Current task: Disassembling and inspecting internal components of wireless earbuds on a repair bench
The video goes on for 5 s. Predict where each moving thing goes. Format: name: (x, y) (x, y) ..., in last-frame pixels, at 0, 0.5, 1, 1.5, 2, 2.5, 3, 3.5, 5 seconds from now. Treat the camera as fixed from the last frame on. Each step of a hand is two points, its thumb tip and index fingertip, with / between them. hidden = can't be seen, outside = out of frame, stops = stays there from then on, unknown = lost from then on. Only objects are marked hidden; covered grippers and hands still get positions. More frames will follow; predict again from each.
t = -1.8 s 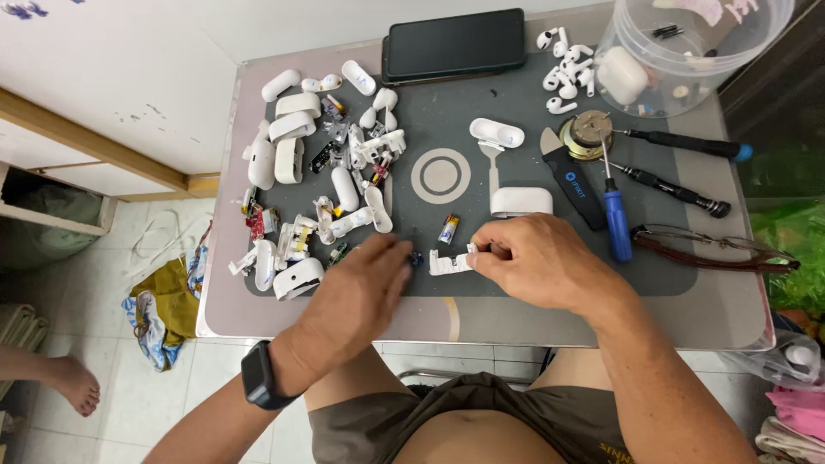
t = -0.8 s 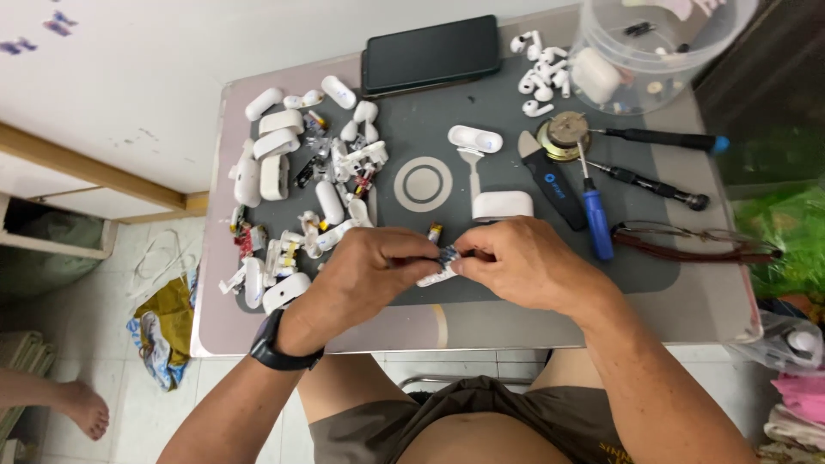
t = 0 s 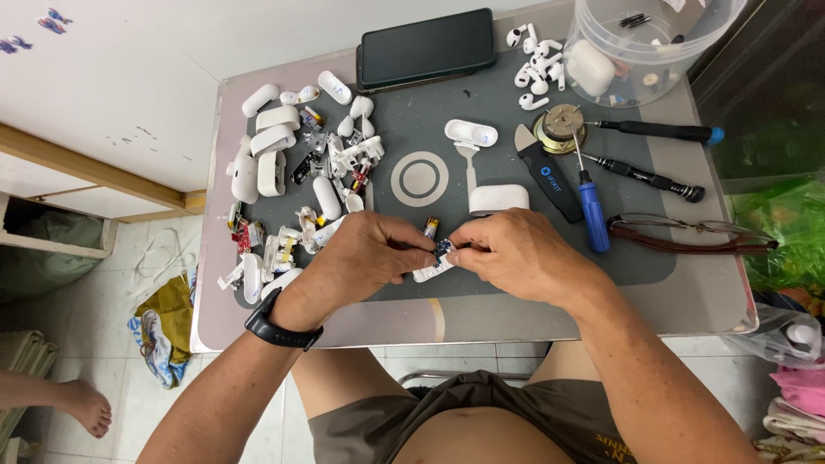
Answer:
white plastic inner frame of earbud case: (433, 268) (451, 258) (454, 244) (459, 242) (465, 240) (463, 241) (467, 245) (470, 246) (520, 248)
small blue circuit board: (442, 247) (449, 262) (447, 234) (453, 230) (461, 227) (461, 227) (466, 229) (465, 237) (533, 253)
left hand: (427, 263)/(438, 253) (440, 285)/(450, 280) (442, 248)/(436, 231) (440, 241)/(443, 227) (450, 236)/(454, 227) (449, 236)/(453, 225) (452, 243)/(458, 232) (445, 264)/(454, 240) (426, 251)/(417, 233)
right hand: (458, 254)/(451, 251) (464, 260)/(452, 248) (467, 248)/(460, 213) (468, 251)/(472, 213) (476, 249)/(481, 214) (474, 247)/(480, 214) (478, 251)/(484, 219) (479, 258)/(483, 221) (536, 257)/(522, 219)

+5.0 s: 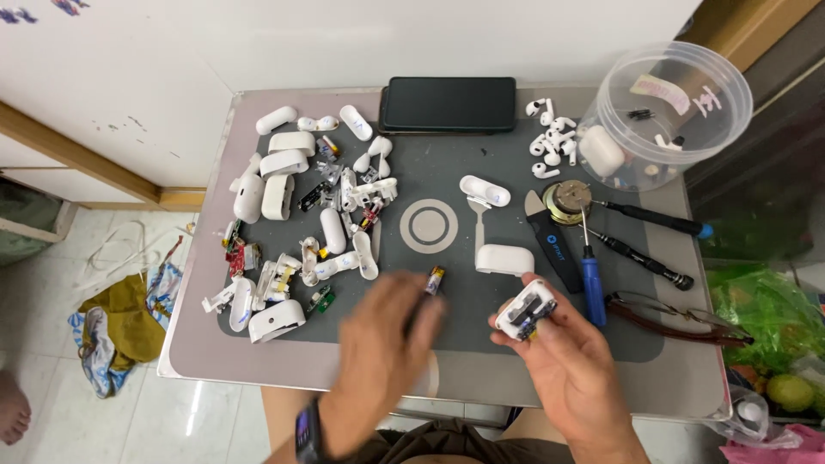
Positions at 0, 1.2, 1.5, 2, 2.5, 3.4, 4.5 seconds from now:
white plastic inner frame of earbud case: (525, 311) (519, 309) (529, 309) (527, 310) (519, 308) (462, 328) (469, 333)
small blue circuit board: (536, 317) (516, 330) (532, 324) (530, 322) (528, 320) (462, 324) (469, 328)
small silver and yellow battery: (434, 280) (514, 313) (519, 311) (515, 310) (508, 307) hidden hidden
left hand: (437, 304)/(428, 283) (514, 322)/(527, 314) (521, 341)/(534, 319) (514, 329)/(521, 330) (520, 338)/(522, 339) (454, 335)/(462, 310) (460, 337)/(459, 319)
right hand: (541, 323)/(528, 280) (520, 332)/(513, 279) (532, 327)/(523, 282) (533, 329)/(531, 278) (534, 328)/(526, 281) (483, 326)/(477, 312) (481, 333)/(472, 321)

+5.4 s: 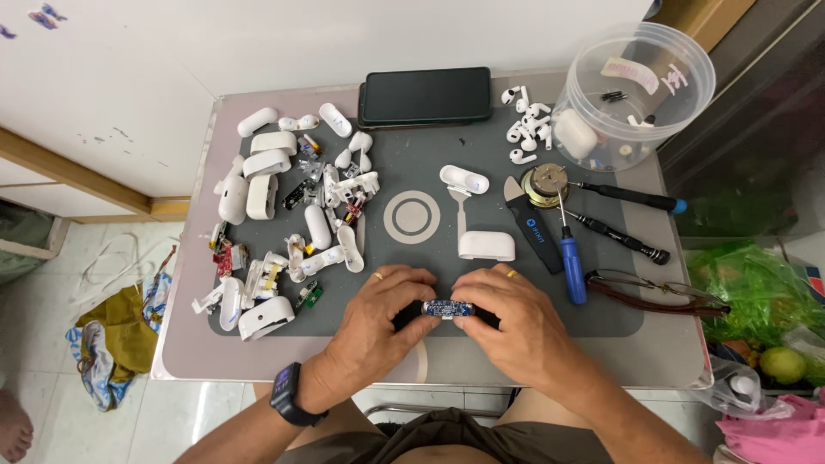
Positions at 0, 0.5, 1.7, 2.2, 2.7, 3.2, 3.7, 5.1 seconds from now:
black precision screwdriver with silver rings: (617, 235) (617, 235) (617, 235) (617, 235) (623, 232) (705, 226) (693, 240) (733, 202)
left hand: (439, 316)/(436, 299) (437, 309)/(439, 296) (433, 305)/(437, 289) (434, 308)/(437, 290) (438, 306)/(440, 289) (437, 309)/(431, 270) (441, 310)/(434, 276) (444, 308)/(442, 290)
right hand: (459, 313)/(453, 301) (456, 310)/(450, 298) (593, 276)/(607, 258) (645, 247)/(653, 224) (646, 250)/(649, 240) (707, 224)/(700, 207) (678, 237)/(689, 182) (701, 196)/(733, 164)

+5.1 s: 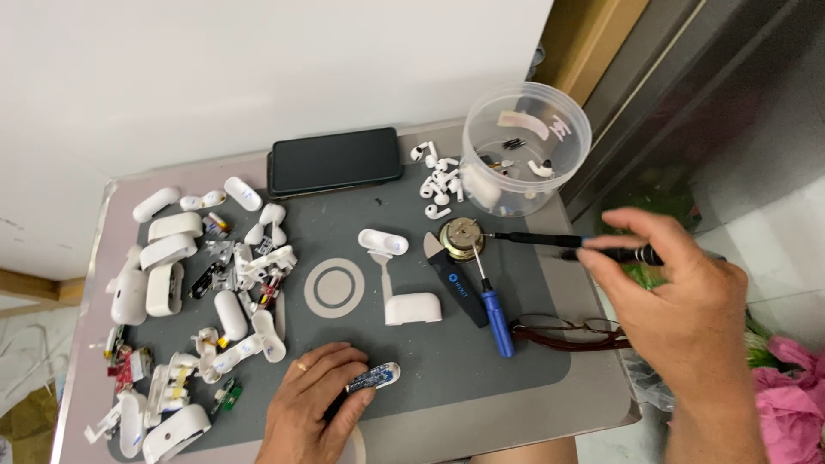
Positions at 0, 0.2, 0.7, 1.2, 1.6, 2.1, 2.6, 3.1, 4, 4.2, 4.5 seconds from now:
black precision screwdriver with silver rings: (616, 255) (581, 225) (517, 209) (462, 207) (523, 207) (583, 190) (582, 190) (575, 194) stops
left hand: (371, 391)/(369, 368) (371, 390)/(368, 366) (372, 387)/(367, 368) (365, 389)/(362, 362) (398, 262)/(400, 273) (440, 225)/(449, 232) (429, 222)/(431, 242) (439, 221)/(436, 239) (430, 223)/(423, 237) (432, 216)/(430, 230) (401, 235)/(403, 245)
right hand: (591, 249)/(609, 220) (558, 214)/(588, 183) (517, 195)/(542, 172) (481, 196)/(495, 158) (544, 176)/(581, 137) (583, 163)/(621, 128) (578, 164)/(616, 128) (563, 169)/(604, 132) (564, 170)/(608, 131) stops

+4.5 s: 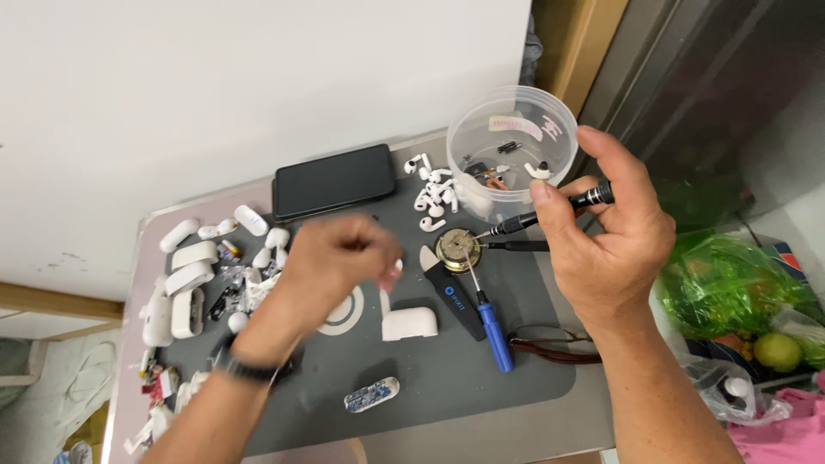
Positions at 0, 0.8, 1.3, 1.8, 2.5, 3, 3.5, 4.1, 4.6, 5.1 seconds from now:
black precision screwdriver with silver rings: (544, 214) (446, 383) (460, 374) (460, 371) (446, 331) (486, 349) (530, 386) (583, 371) (593, 363) (579, 287)
left hand: (389, 256)/(390, 266) (344, 339)/(349, 342) (332, 336)/(347, 333) (341, 327)/(347, 327) (321, 317)/(335, 305) (301, 325)/(332, 316) (328, 322)/(346, 310) (353, 352)/(351, 348) (361, 335)/(340, 357) (336, 319)/(340, 306)
right hand: (545, 180)/(588, 135) (446, 358)/(470, 318) (460, 349)/(486, 310) (461, 347)/(485, 307) (453, 323)/(474, 275) (497, 353)/(526, 291) (542, 386)/(585, 336) (598, 371)/(649, 331) (617, 359)/(654, 326) (593, 270)/(646, 236)

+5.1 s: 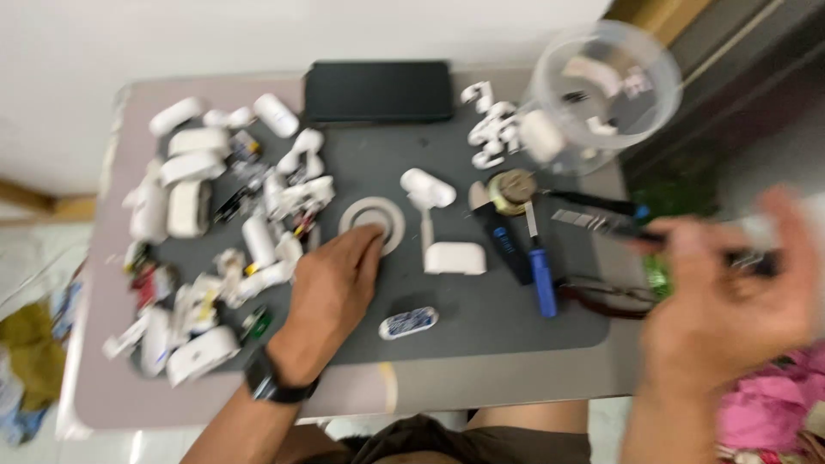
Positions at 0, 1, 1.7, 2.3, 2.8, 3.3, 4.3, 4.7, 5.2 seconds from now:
black precision screwdriver with silver rings: (670, 241) (605, 154) (584, 158) (611, 149) (622, 143) (632, 140) (623, 147) (622, 145) (642, 128)
left hand: (378, 243)/(382, 230) (373, 346)/(379, 338) (368, 344)/(373, 338) (480, 235)/(487, 210) (533, 183)/(537, 176) (515, 187)/(514, 186) (534, 188)/(561, 180) (544, 174)/(549, 172) (503, 175)/(500, 183)
right hand: (689, 226)/(772, 196) (604, 131)/(636, 94) (569, 140)/(591, 106) (618, 120)/(646, 77) (640, 109)/(656, 73) (651, 105)/(667, 73) (656, 100)/(655, 96) (657, 100)/(663, 89) (686, 97)/(684, 82)

